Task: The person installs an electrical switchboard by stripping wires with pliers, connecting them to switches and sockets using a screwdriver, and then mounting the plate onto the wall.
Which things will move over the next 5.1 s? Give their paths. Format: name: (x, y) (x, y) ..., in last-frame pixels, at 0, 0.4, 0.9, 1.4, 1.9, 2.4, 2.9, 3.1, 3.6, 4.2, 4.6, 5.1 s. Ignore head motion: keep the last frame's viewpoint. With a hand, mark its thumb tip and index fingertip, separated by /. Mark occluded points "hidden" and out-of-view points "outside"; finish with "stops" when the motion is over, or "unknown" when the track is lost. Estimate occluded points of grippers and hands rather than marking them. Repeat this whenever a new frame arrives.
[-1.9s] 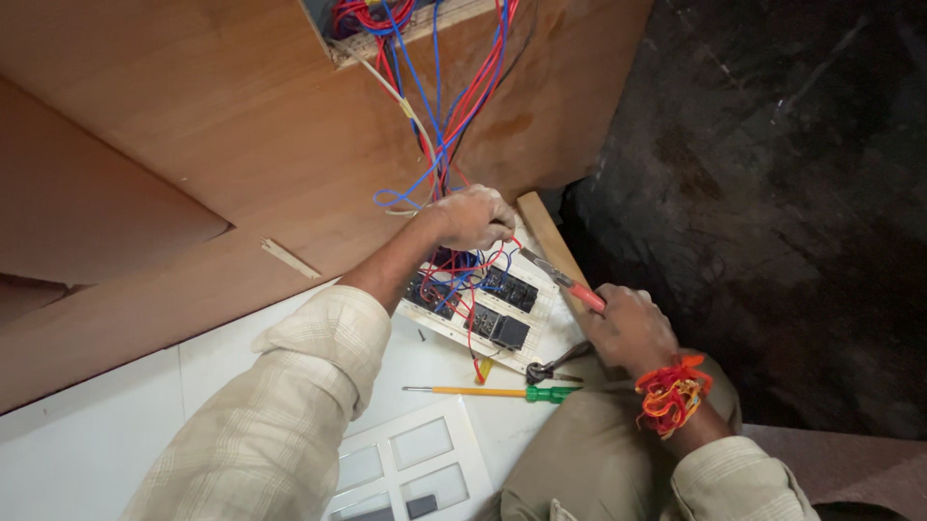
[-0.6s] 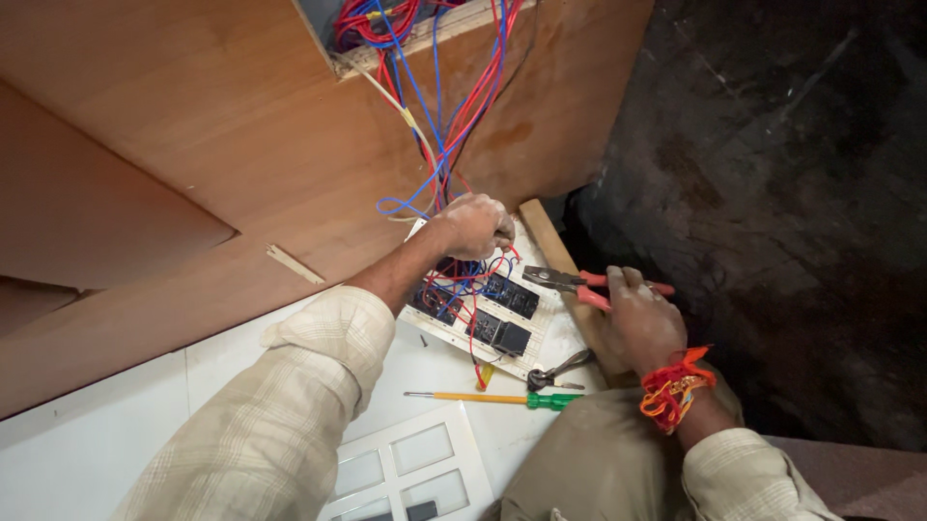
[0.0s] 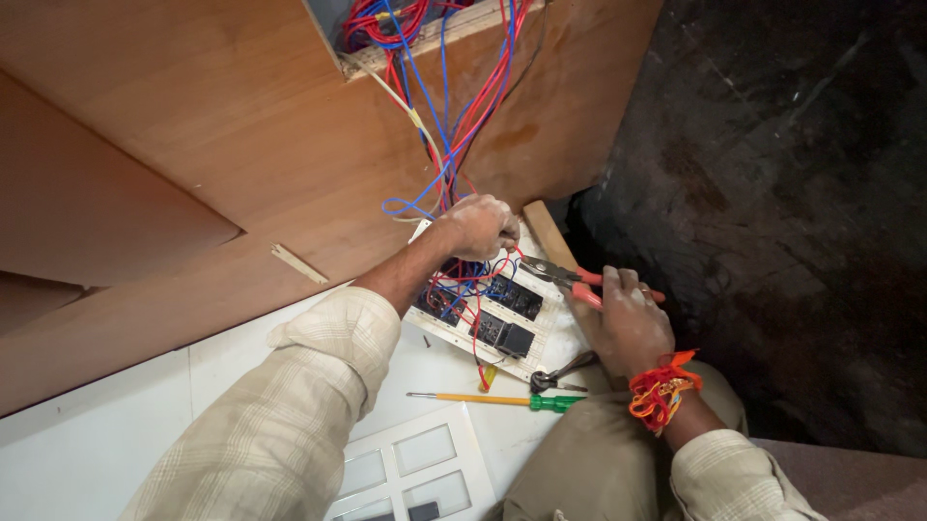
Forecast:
red-handled pliers: (571, 279) (579, 283) (582, 293) (582, 317) (587, 316) (601, 384) (602, 309) (600, 304) (600, 304) (594, 306) (594, 357) (601, 314)
white switchboard with black modules: (484, 307) (484, 307) (484, 307) (488, 301) (491, 298) (503, 300) (494, 302) (497, 303) (496, 302) (496, 302) (508, 306) (504, 304)
red and blue wire ends: (516, 252) (519, 252) (521, 256) (519, 272) (523, 273) (521, 272) (524, 280) stops
left hand: (511, 248)/(513, 242) (512, 248)/(514, 242) (509, 274)/(514, 254) (509, 282)/(505, 275) (510, 276)/(513, 275) (514, 279)/(519, 273) (513, 283)/(521, 280) (514, 284)/(522, 282) (517, 284)/(514, 284) (511, 281)/(514, 284) (523, 283)/(527, 281) (525, 287)/(527, 284)
right hand: (573, 301)/(610, 272) (599, 305)/(618, 301) (602, 319)/(614, 337) (589, 367)/(597, 360) (596, 347)/(612, 328) (618, 408)/(592, 436) (650, 363)/(645, 285) (642, 342)/(647, 278) (644, 328)/(658, 277) (633, 329)/(648, 329) (610, 388)/(605, 413) (633, 360)/(647, 294)

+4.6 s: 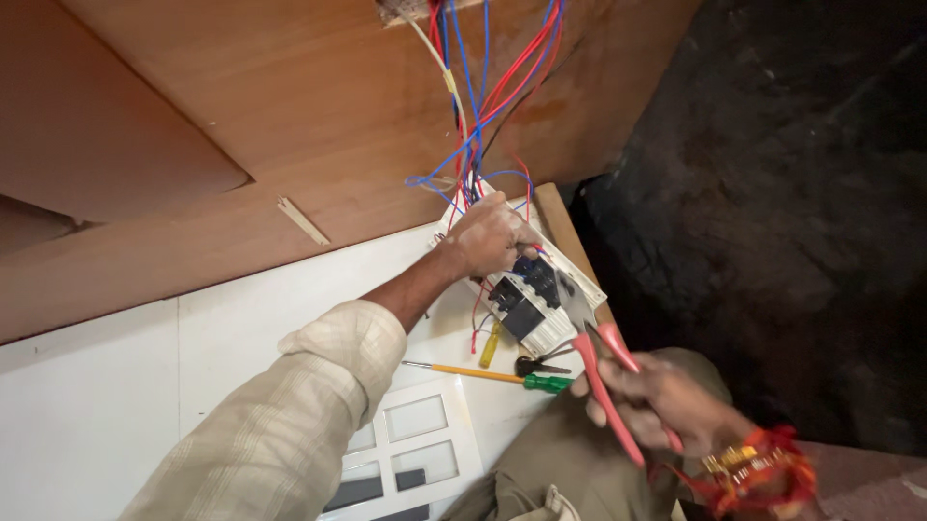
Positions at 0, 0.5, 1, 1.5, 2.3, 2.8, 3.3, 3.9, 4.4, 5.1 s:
red-handled pliers: (594, 334) (609, 292) (594, 318) (609, 307) (598, 341) (623, 308) (607, 320) (627, 330) (615, 312) (615, 309)
red and blue wire ends: (536, 247) (538, 251) (541, 255) (540, 254) (544, 270) stops
left hand: (530, 255)/(534, 253) (532, 258)/(534, 256) (530, 258)/(534, 257) (534, 260)/(530, 259) (538, 273)/(531, 274) (533, 273)/(528, 271) (530, 270)/(534, 271) (528, 273)/(532, 272) (532, 276)/(535, 275) (538, 272)/(533, 270)
right hand: (608, 366)/(598, 389) (636, 340)/(658, 276) (608, 352)/(617, 353) (630, 366)/(662, 297) (608, 361)/(599, 400) (663, 354)/(678, 288) (637, 359)/(647, 354) (644, 378)/(651, 355) (654, 349)/(673, 296) (651, 362)/(672, 297)

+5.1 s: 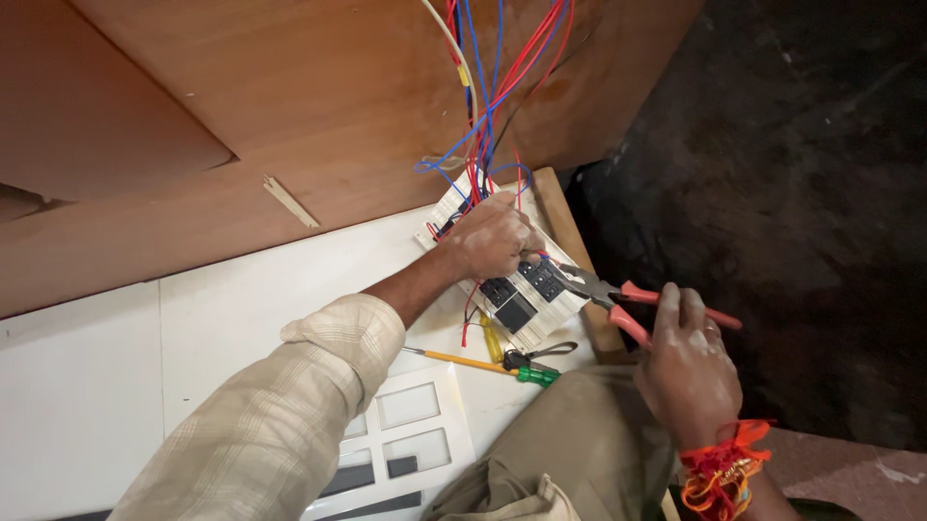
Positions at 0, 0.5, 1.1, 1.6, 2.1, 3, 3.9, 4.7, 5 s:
red-handled pliers: (617, 300) (613, 303) (622, 327) (616, 297) (593, 330) (622, 320) (598, 324) (620, 316) (604, 316)
left hand: (539, 261)/(535, 259) (536, 258)/(537, 258) (535, 260)/(533, 261) (538, 265)/(530, 263) (530, 262)/(544, 263) (521, 267)/(544, 267) stops
right hand: (651, 353)/(675, 289) (648, 340)/(664, 328) (625, 359)/(632, 373) (651, 333)/(675, 286) (617, 359)/(607, 383) (641, 397)/(681, 322) (626, 377)/(646, 369) (652, 381)/(679, 315) (634, 375)/(664, 321)

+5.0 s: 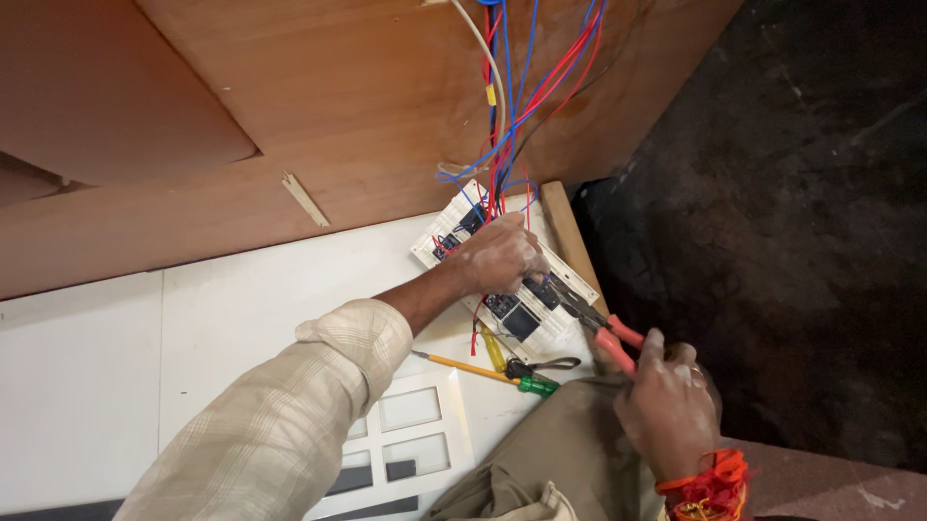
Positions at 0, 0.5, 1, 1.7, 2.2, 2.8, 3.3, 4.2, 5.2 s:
red-handled pliers: (605, 327) (598, 360) (621, 324) (605, 331) (593, 345) (620, 323) (603, 325) (611, 318) (625, 316)
right hand: (633, 386)/(664, 334) (610, 399)/(600, 416) (647, 397)/(680, 319) (635, 383)/(654, 355) (605, 388)/(586, 397) (647, 391)/(678, 323) (628, 381)/(648, 356) (644, 379)/(674, 317) (660, 372)/(692, 320)

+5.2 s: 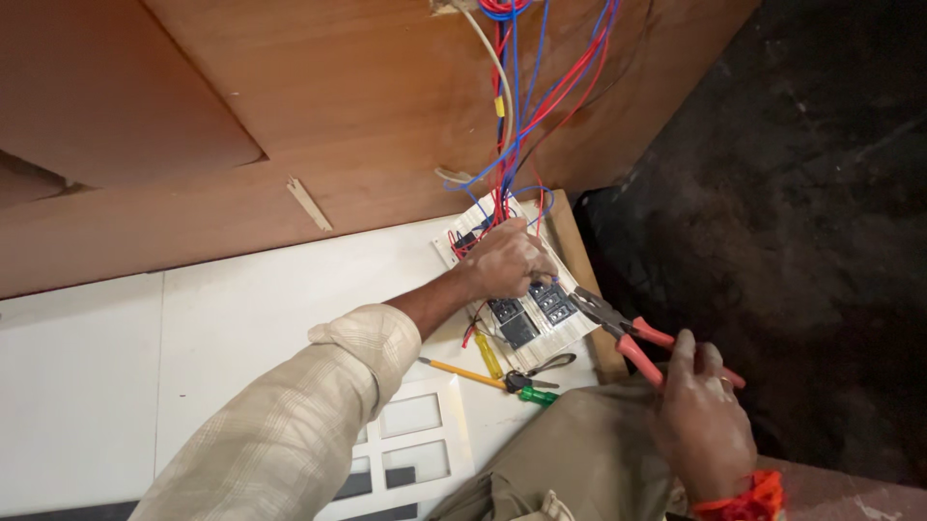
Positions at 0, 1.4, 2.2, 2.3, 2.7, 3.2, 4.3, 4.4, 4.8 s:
red-handled pliers: (629, 330) (573, 311) (580, 306) (596, 313) (589, 309) (568, 308) stops
left hand: (547, 281)/(549, 278) (550, 267)/(539, 273) stops
right hand: (663, 388)/(695, 335) (564, 345)/(550, 356) (569, 329)/(551, 329) (568, 349)/(580, 310) (584, 351)/(568, 326) (555, 349)/(552, 332) (558, 337)/(555, 333) (555, 326)/(551, 316) (557, 319)/(546, 345)

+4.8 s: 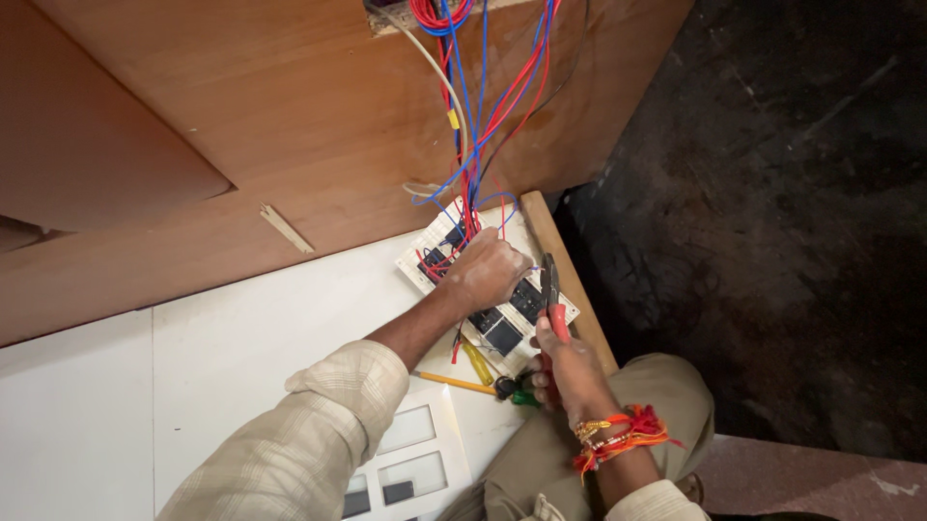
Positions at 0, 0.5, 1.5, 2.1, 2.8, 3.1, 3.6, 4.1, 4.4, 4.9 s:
red-handled pliers: (555, 308) (549, 312) (551, 309) (607, 311) (598, 312) (587, 311) (563, 335) (595, 312) (586, 310) (567, 342)
left hand: (519, 273)/(516, 279) (524, 276)/(516, 280) (520, 275)/(513, 278) (509, 282)/(517, 281) (502, 278)/(514, 280) (503, 282)/(514, 282) (502, 277)/(514, 281) (501, 279)/(509, 278) (506, 280)/(514, 279) (516, 283)/(523, 283)
right hand: (541, 319)/(533, 346) (539, 334)/(526, 342) (538, 329)/(532, 348) (587, 330)/(570, 328) (629, 348)/(632, 295) (617, 343)/(624, 304) (569, 363)/(561, 382) (628, 350)/(639, 304) (612, 340)/(632, 297) (583, 367)/(579, 402)

